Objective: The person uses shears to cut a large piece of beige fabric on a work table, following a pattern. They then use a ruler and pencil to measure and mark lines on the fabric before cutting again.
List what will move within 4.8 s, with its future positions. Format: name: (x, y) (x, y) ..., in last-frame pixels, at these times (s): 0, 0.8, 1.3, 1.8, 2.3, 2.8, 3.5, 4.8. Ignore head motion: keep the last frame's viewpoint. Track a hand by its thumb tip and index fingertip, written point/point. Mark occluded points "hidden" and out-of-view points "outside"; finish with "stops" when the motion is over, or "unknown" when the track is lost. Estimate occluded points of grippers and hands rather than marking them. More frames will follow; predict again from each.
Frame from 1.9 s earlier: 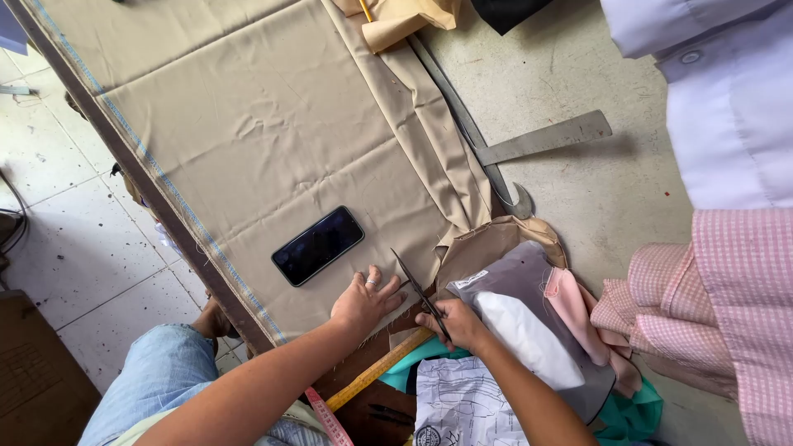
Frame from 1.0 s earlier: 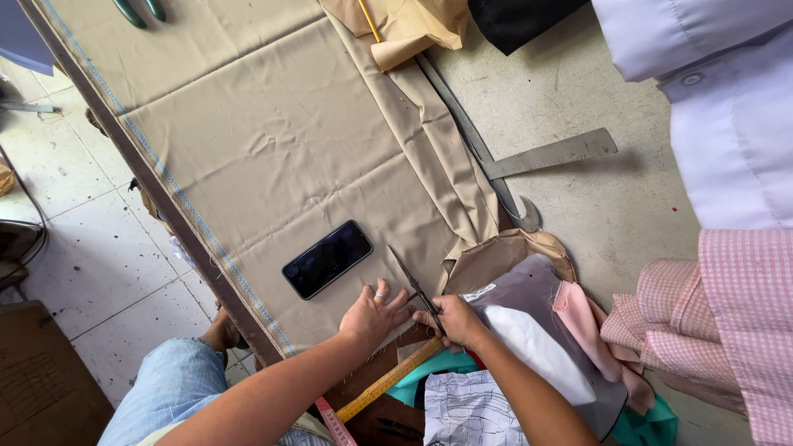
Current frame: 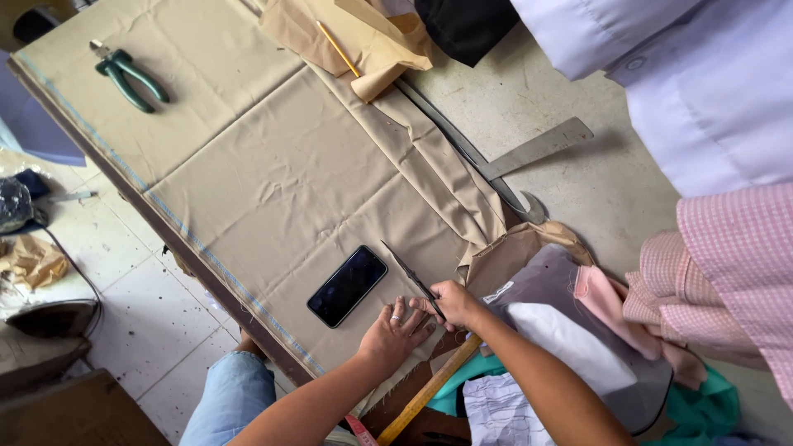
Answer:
black metal shears: (418, 285) (397, 282) (391, 274) (381, 264) (369, 258) (364, 253) (360, 243) (404, 247)
left hand: (398, 357)/(432, 328) (333, 284)/(347, 264) (373, 234)/(380, 220) (377, 231)/(383, 215) (376, 226)/(383, 212) (376, 224)/(383, 211) (374, 223)/(385, 208) (367, 236)/(371, 224)
right hand: (408, 301)/(437, 309) (379, 300)/(400, 319) (375, 293)/(390, 312) (359, 276)/(372, 306) (347, 262)/(351, 291) (342, 253)/(338, 282) (339, 243)/(340, 271) (394, 253)/(405, 280)

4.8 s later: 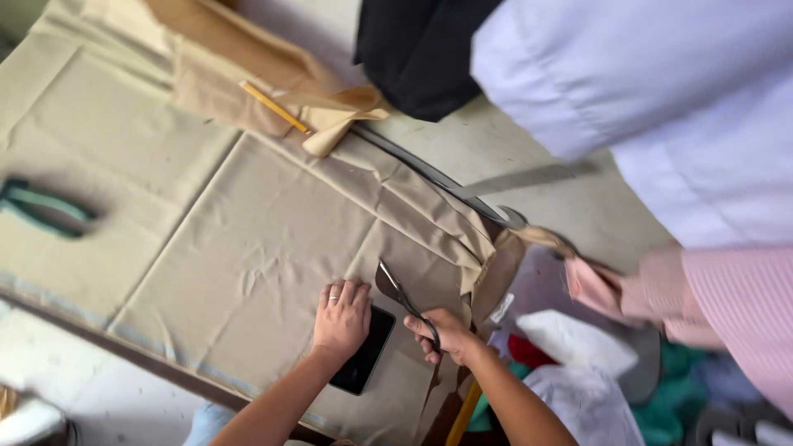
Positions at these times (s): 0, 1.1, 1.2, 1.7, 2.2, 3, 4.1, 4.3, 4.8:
black metal shears: (409, 305) (420, 275) (420, 275) (412, 273) (405, 273) (377, 266) (353, 260) (343, 257) (346, 254)
left hand: (368, 301)/(367, 287) (370, 300)/(374, 280) (372, 299)/(375, 281) (374, 299)/(375, 281) (374, 298)/(375, 281) (375, 301)/(373, 282) (303, 280)/(266, 261) (293, 250)/(234, 232) (299, 248)/(230, 228)
right hand: (402, 316)/(419, 336) (428, 299)/(451, 292) (426, 300)/(447, 293) (420, 297)/(443, 290) (414, 297)/(435, 289) (382, 287)/(408, 284) (360, 277)/(368, 282) (347, 279)/(372, 275) (355, 274)/(369, 275)

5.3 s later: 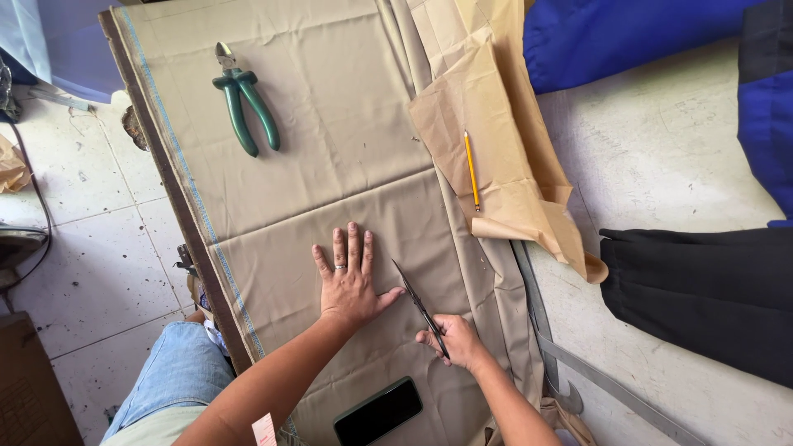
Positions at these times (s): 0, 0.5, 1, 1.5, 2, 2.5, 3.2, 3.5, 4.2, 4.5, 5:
black metal shears: (421, 310) (413, 296) (407, 283) (399, 269) (388, 250) (377, 231) (370, 213) (362, 199) (354, 177) (350, 168) (335, 151)
left hand: (404, 291)/(368, 233) (400, 293)/(367, 235) (378, 244)/(349, 188) (377, 243)/(348, 184) (371, 251)/(345, 187) (373, 250)/(344, 185) (367, 245)/(345, 186) (312, 156)/(287, 103) (297, 86)/(266, 28) (294, 80)/(264, 25) (288, 70)/(259, 20)
right hand: (412, 334)/(427, 342) (402, 318)/(422, 329) (402, 307)/(406, 312) (391, 289)/(397, 297) (375, 268)/(391, 283) (363, 245)/(379, 262) (354, 228)/(373, 246) (350, 210)/(366, 233) (353, 206)/(353, 207) (339, 187)/(351, 201) (321, 170)/(348, 182)

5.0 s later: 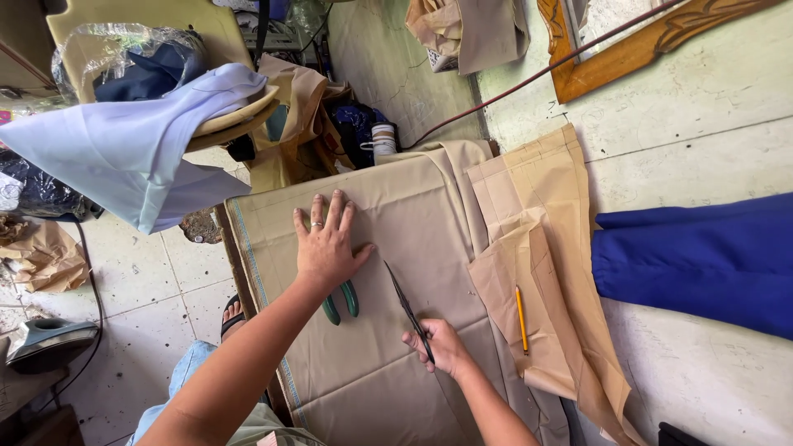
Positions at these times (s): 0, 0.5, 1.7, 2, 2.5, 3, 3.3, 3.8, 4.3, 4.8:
black metal shears: (410, 313) (401, 293) (380, 245) (377, 243) (371, 238) (367, 231) (366, 225) (379, 276) (304, 310) (213, 351)
left hand: (374, 247)/(350, 203) (372, 244)/(350, 201) (366, 244)/(350, 201) (363, 243)/(349, 200) (358, 238)/(348, 199) (348, 237)/(347, 198) (349, 241)/(347, 198) (356, 234)/(345, 202) (222, 282)/(219, 263) (236, 191)/(236, 182)
right hand: (398, 333)/(422, 344) (389, 312)/(410, 326) (368, 261)/(383, 280) (364, 258)/(380, 277) (358, 253)/(373, 273) (353, 243)/(365, 266) (351, 237)/(364, 259) (365, 296)/(371, 311) unknown

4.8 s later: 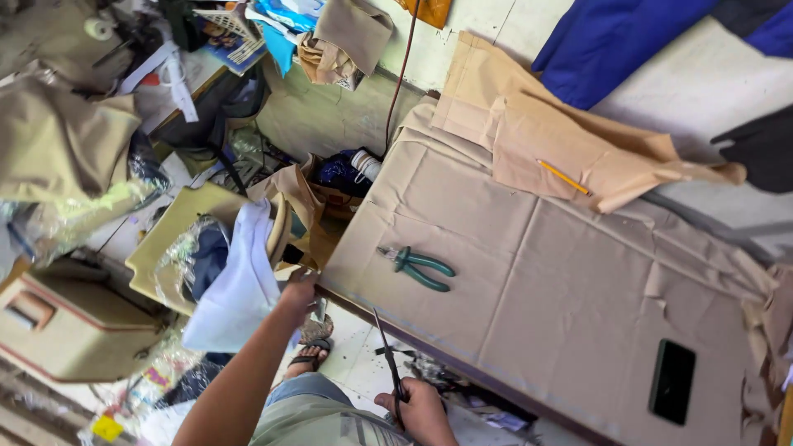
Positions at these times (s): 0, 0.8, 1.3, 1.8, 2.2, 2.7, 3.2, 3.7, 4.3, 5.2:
black metal shears: (392, 363) (319, 348) (313, 312) (315, 312) (319, 300) (325, 283) (331, 269) (337, 253) (342, 237) (340, 234)
large beige fabric: (539, 273) (539, 273) (529, 280) (531, 283) (532, 283) (538, 285) (539, 287) (540, 287) (544, 291) (541, 295)
left hand: (316, 271)/(310, 268) (321, 271)/(320, 267) (321, 278)/(318, 269) (324, 278)/(318, 272) (323, 277)/(321, 272) (322, 277)/(322, 270) (324, 277)/(322, 272) (324, 272)/(322, 272) (322, 273)/(320, 271) (315, 272)/(322, 257)
right hand: (376, 399)/(399, 407) (303, 352)/(298, 375) (297, 313)/(291, 335) (295, 315)/(292, 338) (302, 300)/(296, 325) (309, 284)/(301, 311) (316, 270)/(307, 294) (322, 254)/(318, 281) (327, 236)/(324, 265) (326, 231)/(321, 257)

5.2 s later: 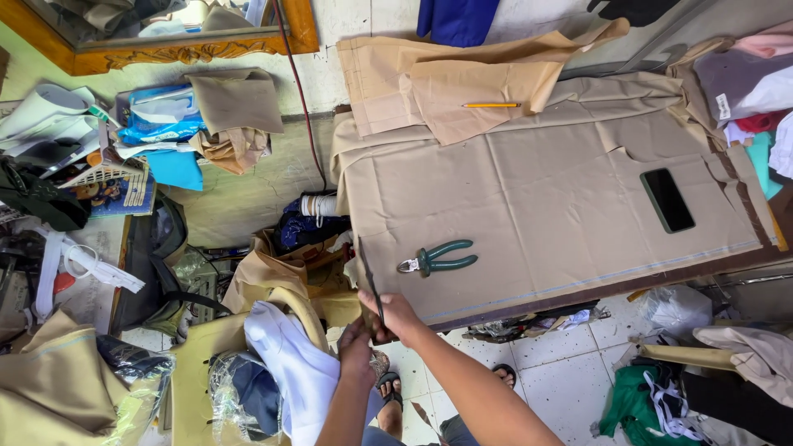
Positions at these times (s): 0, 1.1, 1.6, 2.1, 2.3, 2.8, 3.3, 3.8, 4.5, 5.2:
black metal shears: (372, 285) (707, 440) (745, 346) (781, 256) outside (782, 184) outside (786, 213) (788, 215) (774, 223)
large beige fabric: (533, 204) (456, 201) (456, 201) (602, 173) (628, 183) (678, 180) stops
left hand: (369, 330)/(362, 313) (693, 313)/(699, 302) (761, 205)/(742, 185) (710, 144)/(697, 137) (716, 150)/(713, 135) (763, 254)/(749, 242) (758, 261)/(749, 240) (762, 261)/(752, 240) (761, 260)/(751, 241) (765, 261)/(758, 242)
right hand: (359, 292)/(371, 316) (680, 442)/outside unknown

